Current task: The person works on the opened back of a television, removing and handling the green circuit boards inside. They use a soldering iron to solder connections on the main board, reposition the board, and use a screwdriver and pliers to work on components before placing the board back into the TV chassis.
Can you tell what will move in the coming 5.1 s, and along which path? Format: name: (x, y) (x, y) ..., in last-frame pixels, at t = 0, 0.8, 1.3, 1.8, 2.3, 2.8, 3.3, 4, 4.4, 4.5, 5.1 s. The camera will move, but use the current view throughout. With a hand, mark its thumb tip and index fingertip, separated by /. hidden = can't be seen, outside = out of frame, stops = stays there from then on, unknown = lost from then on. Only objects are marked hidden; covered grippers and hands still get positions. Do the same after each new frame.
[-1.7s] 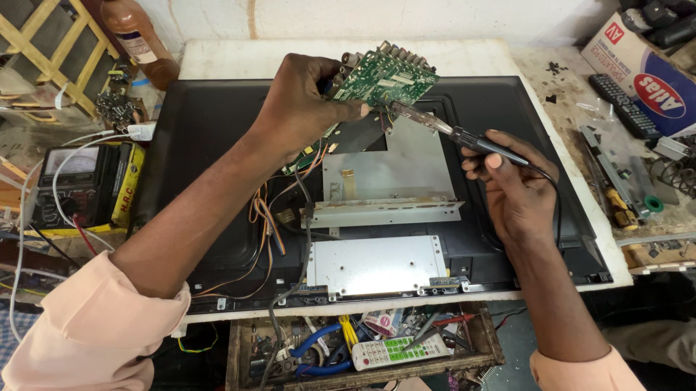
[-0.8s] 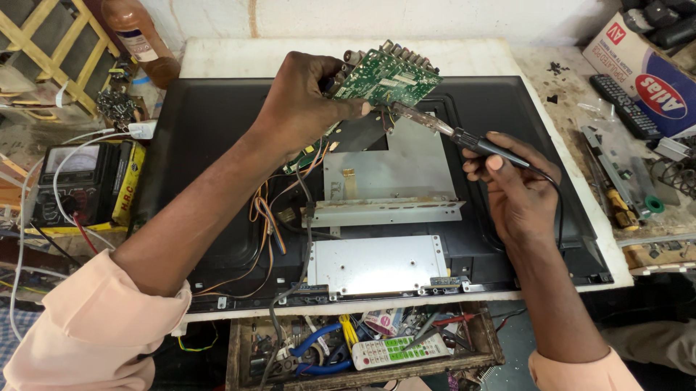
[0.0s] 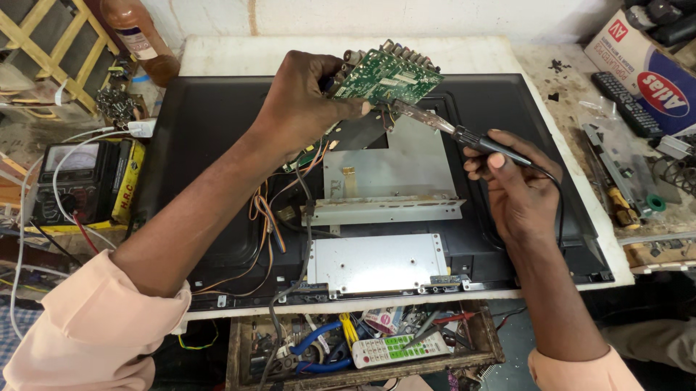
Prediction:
large green circuit board with ports: (377, 91) (378, 92) (379, 97) (406, 184) (395, 196) (400, 193) (401, 194) (395, 190) (397, 186) (398, 185) (405, 186)
soldering iron with black handle: (463, 134) (463, 134) (467, 142) (505, 138) (478, 151) (480, 151) (479, 148) (575, 162) (611, 211) (605, 211) (604, 208)
left hand: (365, 107)/(358, 92) (364, 109)/(360, 89) (367, 114)/(361, 94) (362, 200)/(399, 172) (357, 231)/(395, 196) (387, 256)/(401, 191) (393, 197)/(392, 191) (379, 182)/(386, 183) (383, 185)/(394, 181) (383, 185)/(395, 180) (387, 180)/(392, 180)
right hand: (495, 158)/(493, 133) (497, 157)/(494, 132) (510, 159)/(503, 142) (494, 186)/(507, 155) (449, 203)/(473, 166) (449, 204)/(474, 165) (449, 202)/(473, 167) (605, 202)/(607, 178) (693, 221)/(659, 225) (685, 219)/(653, 224) (674, 213)/(644, 230)

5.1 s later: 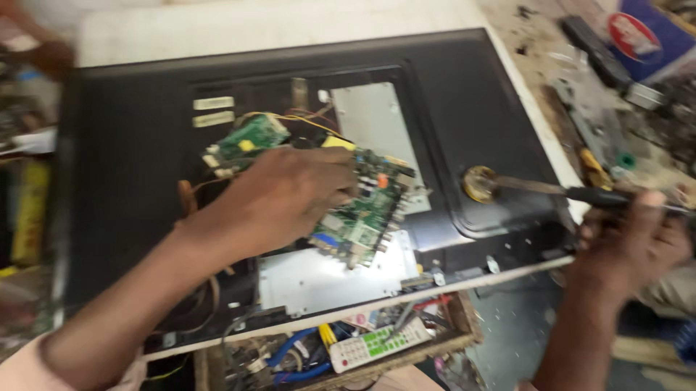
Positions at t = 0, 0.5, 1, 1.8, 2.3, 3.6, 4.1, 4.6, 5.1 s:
soldering iron with black handle: (579, 193) (518, 162) (476, 157) (460, 162) (447, 162) (470, 178) (491, 180) (510, 185) (513, 186)
left hand: (337, 197)/(344, 197) (338, 191)/(346, 193) (344, 195)/(344, 191) (345, 197)/(341, 196) (341, 201)/(341, 199) (341, 194)/(334, 197) (334, 196)/(347, 193) (344, 210)/(351, 198) (333, 200)/(349, 196)
right hand: (652, 198)/(620, 216) (594, 130)/(560, 164) (539, 123)/(510, 152) (520, 124)/(494, 152) (500, 123)/(485, 157) (542, 149)/(511, 176) (569, 155)/(530, 186) (594, 162)/(547, 194) (600, 160)/(555, 191)

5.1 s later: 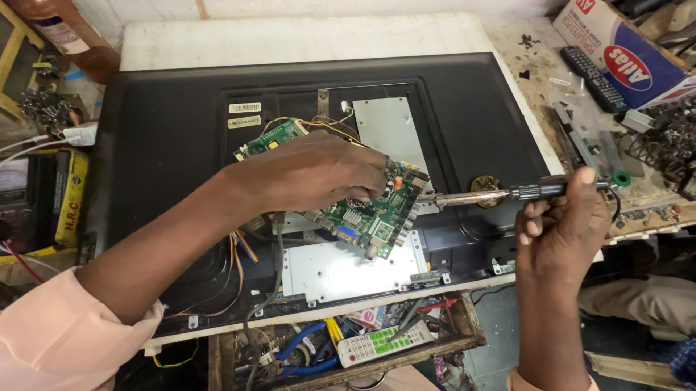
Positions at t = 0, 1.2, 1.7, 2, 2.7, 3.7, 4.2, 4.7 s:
soldering iron with black handle: (518, 192) (492, 188) (463, 183) (459, 183) (456, 182) stops
right hand: (594, 171)/(555, 198) (560, 165)/(530, 196) (522, 154)/(504, 180) (515, 153)/(499, 181) (513, 152)/(501, 184) (507, 156)/(495, 182) stops

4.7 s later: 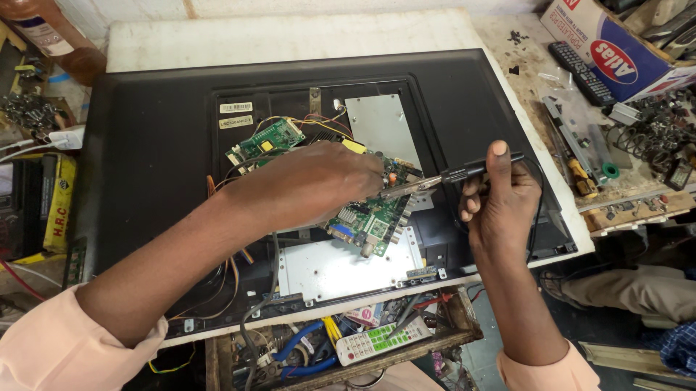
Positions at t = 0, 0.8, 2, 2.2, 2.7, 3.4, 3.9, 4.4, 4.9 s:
left hand: (355, 188)/(369, 192) (355, 188)/(368, 192) (355, 191)/(363, 193) (358, 190)/(365, 193) (359, 192)/(371, 192) (371, 192)/(362, 195) stops

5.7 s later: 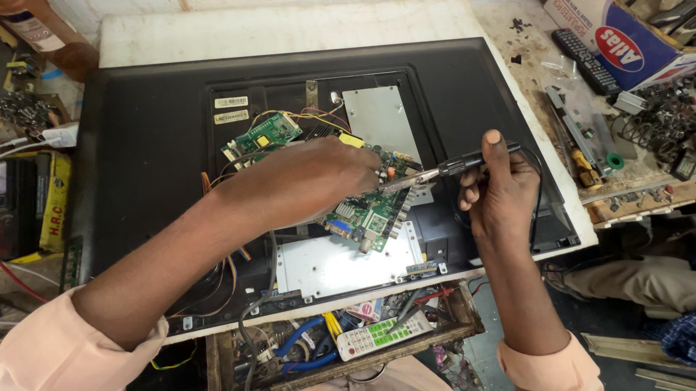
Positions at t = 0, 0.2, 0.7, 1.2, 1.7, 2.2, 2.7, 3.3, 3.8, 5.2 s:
large green circuit board with ports: (364, 191) (365, 192) (366, 191) (364, 191) (364, 190) (366, 190) (370, 125) (311, 55) (324, 59) (314, 52)
soldering iron with black handle: (447, 168) (452, 168) (450, 169) (452, 172) (456, 171) (510, 174) (538, 177) (428, 113) (444, 116) (405, 92)
left hand: (372, 187)/(362, 191) (369, 187)/(360, 191) (364, 187)/(358, 193) (349, 188)/(366, 191) (348, 188)/(369, 188) (347, 249)/(361, 189) (339, 158)/(340, 134) (302, 68)/(294, 51) (307, 70)/(303, 64) (298, 63)/(299, 50)
right hand: (496, 133)/(491, 162) (501, 134)/(495, 161) (499, 134)/(494, 161) (501, 137)/(492, 163) (509, 138)/(495, 165) (572, 149)/(548, 178) (604, 183)/(565, 191) (465, 131)/(462, 110) (487, 126)/(477, 114) (432, 112)/(431, 91)

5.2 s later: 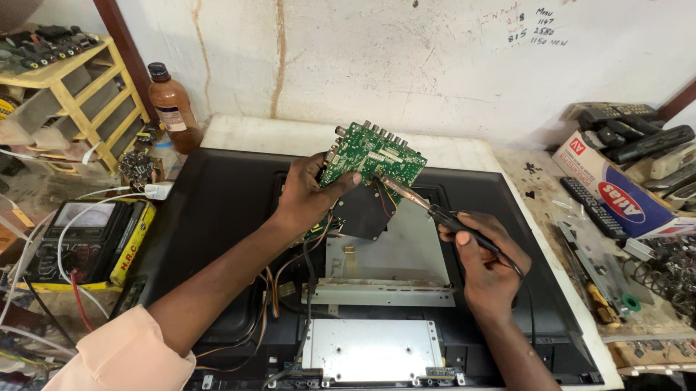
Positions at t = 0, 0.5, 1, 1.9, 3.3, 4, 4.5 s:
right hand: (461, 233)/(461, 216) (461, 235)/(460, 220) (457, 237)/(458, 221) (462, 234)/(461, 218) (470, 225)/(464, 211) (473, 220)/(465, 210) (475, 219)/(468, 209)

